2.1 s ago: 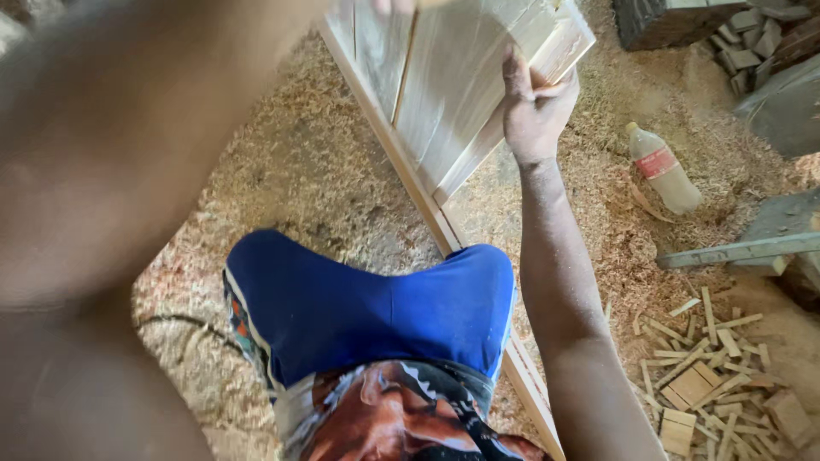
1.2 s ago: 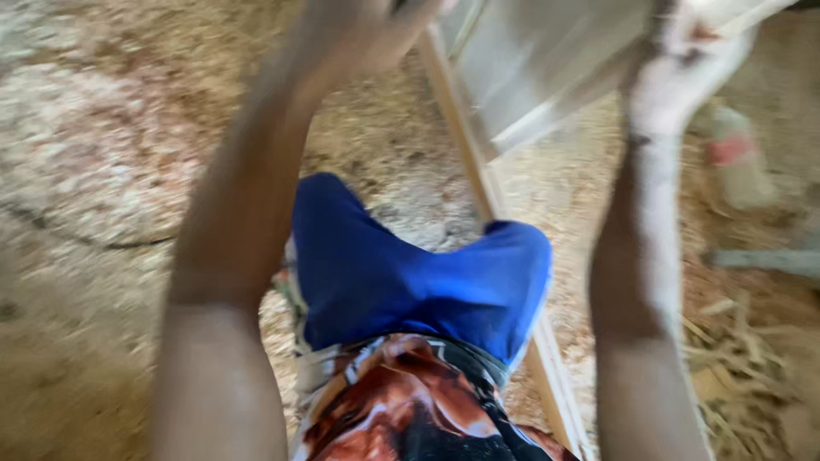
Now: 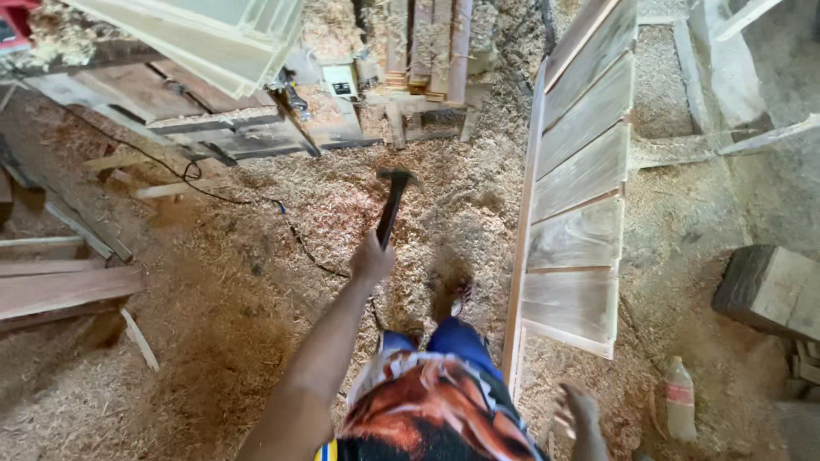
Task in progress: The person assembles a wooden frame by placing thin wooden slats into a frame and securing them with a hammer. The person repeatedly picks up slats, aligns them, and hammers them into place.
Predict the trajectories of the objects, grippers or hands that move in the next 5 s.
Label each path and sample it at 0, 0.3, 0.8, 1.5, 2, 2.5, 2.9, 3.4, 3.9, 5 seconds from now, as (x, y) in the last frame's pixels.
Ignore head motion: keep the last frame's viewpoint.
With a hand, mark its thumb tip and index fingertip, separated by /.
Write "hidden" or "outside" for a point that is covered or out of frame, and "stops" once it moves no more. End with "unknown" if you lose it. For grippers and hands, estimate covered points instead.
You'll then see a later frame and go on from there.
black claw hammer: (391, 205) (410, 132) (414, 52) (396, 79) stops
pale wooden slat with a dark knot: (199, 10) (199, 10) (199, 10) outside outside (350, 91) (566, 375) outside (529, 460) (573, 435)
left hand: (390, 246)/(379, 239) (409, 170)/(393, 166) (424, 103)/(404, 83) (234, 18)/(234, 54) (233, 59)/(232, 64) (294, 69)/(298, 72) (486, 309)/(484, 317) outside (494, 441)/(476, 433) (533, 403)/(524, 404)
right hand: (557, 373)/(557, 374) (540, 348)/(535, 355) (553, 334)/(547, 337) (510, 282)/(505, 284) (471, 333)/(475, 349) (456, 403)/(455, 406) (490, 425)/(478, 409) outside (506, 441)/(485, 435) (552, 419)/(526, 424)

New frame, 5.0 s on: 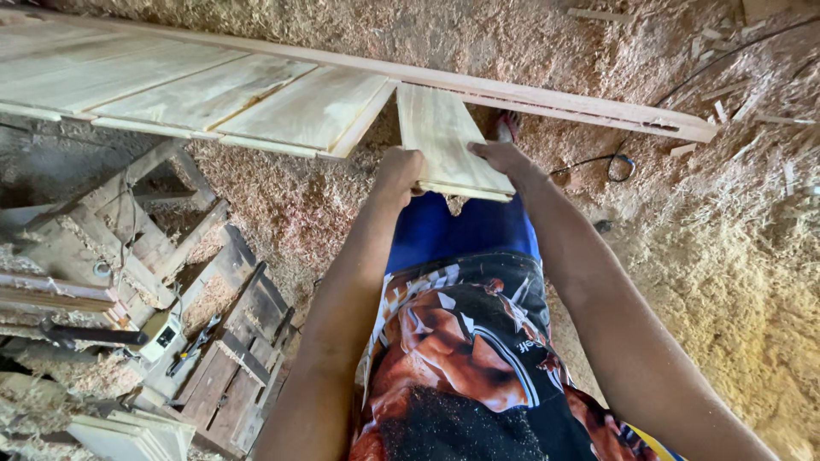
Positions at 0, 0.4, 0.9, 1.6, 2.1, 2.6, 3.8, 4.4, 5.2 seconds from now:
black claw hammer: (88, 334) (88, 334) (88, 334) (88, 334) (88, 334) (88, 334) (88, 334) (478, 223) (447, 180)
pale wooden slat with a dark knot: (445, 143) (441, 137) (439, 138) (439, 130) (426, 128) (424, 129) (398, 122) (408, 113) (412, 104)
left hand: (421, 154)/(427, 158) (416, 177)/(415, 171) (396, 183)/(393, 169) (421, 174)/(351, 124) (407, 170)/(353, 133) (405, 141)/(358, 100) (198, 310)/(182, 318) (534, 199)/(529, 192) (491, 145)/(490, 132)
right hand: (442, 135)/(459, 145) (432, 133)/(445, 137) (431, 129)/(443, 139) (432, 125)/(440, 129) (418, 116)/(435, 116) (403, 121)/(410, 112) (400, 117)/(388, 77) (395, 101)/(393, 79) (404, 86)/(391, 52)

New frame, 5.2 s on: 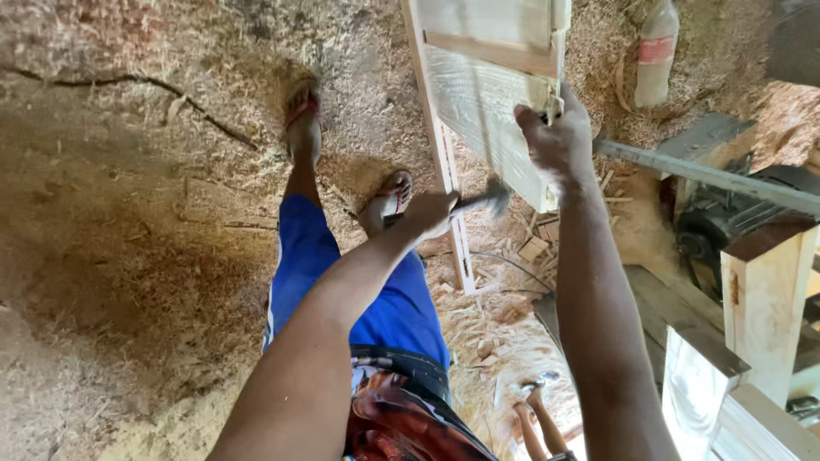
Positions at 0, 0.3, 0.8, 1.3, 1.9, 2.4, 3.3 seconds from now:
black claw hammer: (464, 205) (439, 202) (428, 186) (441, 156) (452, 212) (449, 204) (463, 238)
pale wooden slat with a dark knot: (493, 122) (490, 117) (496, 118) (509, 120) (493, 117) (483, 102) (486, 109)
left hand: (458, 206)/(463, 195) (438, 210)/(437, 207) (436, 184)/(436, 183) (442, 184)/(444, 178) (452, 223)/(461, 215) (456, 219)/(455, 211) (464, 240)/(477, 228)
right hand: (521, 110)/(539, 80) (523, 116)/(545, 86) (537, 135)/(544, 129) (536, 136)/(544, 121) (529, 128)/(544, 113) (551, 90)/(548, 85) (548, 94)/(558, 105)

